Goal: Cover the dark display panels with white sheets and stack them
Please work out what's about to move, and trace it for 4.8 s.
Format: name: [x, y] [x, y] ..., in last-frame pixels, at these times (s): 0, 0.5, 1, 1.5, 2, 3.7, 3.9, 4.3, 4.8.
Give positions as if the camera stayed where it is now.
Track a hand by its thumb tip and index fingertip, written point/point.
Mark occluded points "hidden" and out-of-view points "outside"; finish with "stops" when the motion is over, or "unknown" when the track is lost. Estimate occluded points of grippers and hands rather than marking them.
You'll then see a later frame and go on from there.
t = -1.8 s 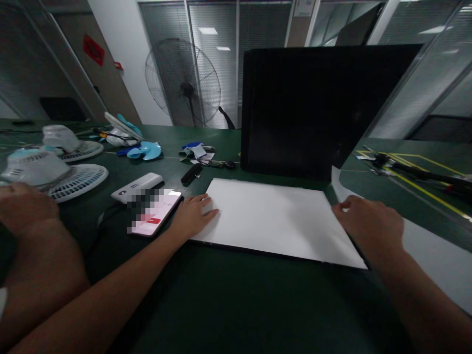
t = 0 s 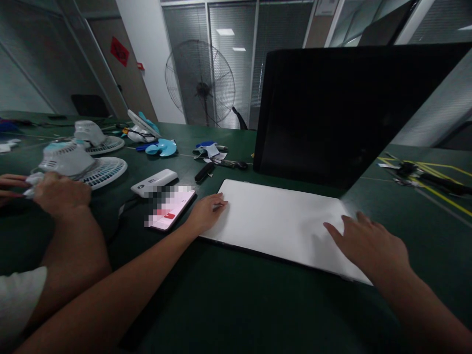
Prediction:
translucent white sheet: [282, 223] [284, 223] [286, 224] [288, 224] [292, 213] hidden hidden outside outside
left hand: [224, 206]/[228, 205] [221, 206]/[227, 202] [222, 206]/[226, 200] [224, 201]/[228, 197] [251, 250]/[262, 226] [246, 241]/[258, 229] [245, 227]/[251, 218] [244, 225]/[249, 205] [243, 226]/[249, 206]
right hand: [328, 224]/[342, 228] [275, 264]/[269, 232] [279, 262]/[275, 246] [288, 268]/[279, 259] [302, 257]/[289, 248] unknown

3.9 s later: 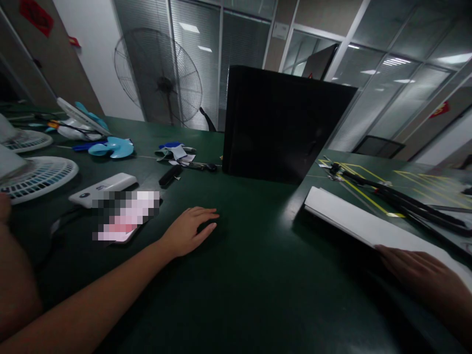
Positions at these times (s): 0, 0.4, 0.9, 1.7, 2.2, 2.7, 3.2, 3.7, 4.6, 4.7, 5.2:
translucent white sheet: hidden [372, 221] [377, 221] [369, 211] [367, 210] stops
dark display panel: hidden hidden hidden hidden hidden [285, 259] [249, 221] stops
grayish white film sheet: hidden hidden hidden hidden hidden [352, 233] [352, 233] [355, 229] [320, 233] [292, 223] [256, 216]
left hand: [214, 225]/[220, 217] [213, 224]/[217, 205] [213, 225]/[218, 205] [212, 225]/[218, 207] [209, 221]/[213, 205] [179, 203]/[190, 208] [210, 237]/[213, 209] [211, 234]/[214, 209] [210, 213]/[210, 197] [211, 215]/[211, 200] [190, 217]/[204, 207]

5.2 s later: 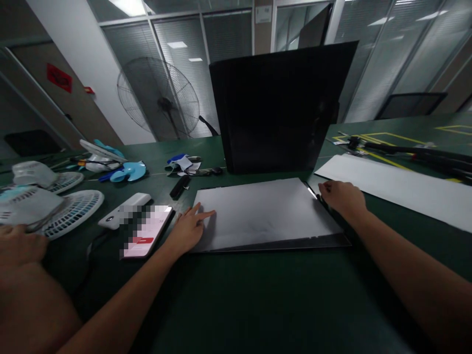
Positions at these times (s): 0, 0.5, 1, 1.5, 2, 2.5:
translucent white sheet: [398, 185] [398, 185] [381, 190] [353, 180] [317, 149] [273, 210]
left hand: [200, 223]/[212, 211] [208, 221]/[212, 211] [211, 220]/[213, 210] [207, 217]/[211, 208] [207, 212]/[206, 205] [211, 220]/[205, 203]
right hand: [319, 185]/[324, 188] [345, 186]/[353, 185] [341, 184]/[352, 185] [352, 188]/[353, 185] [338, 164]/[350, 154] [251, 249]/[245, 245]

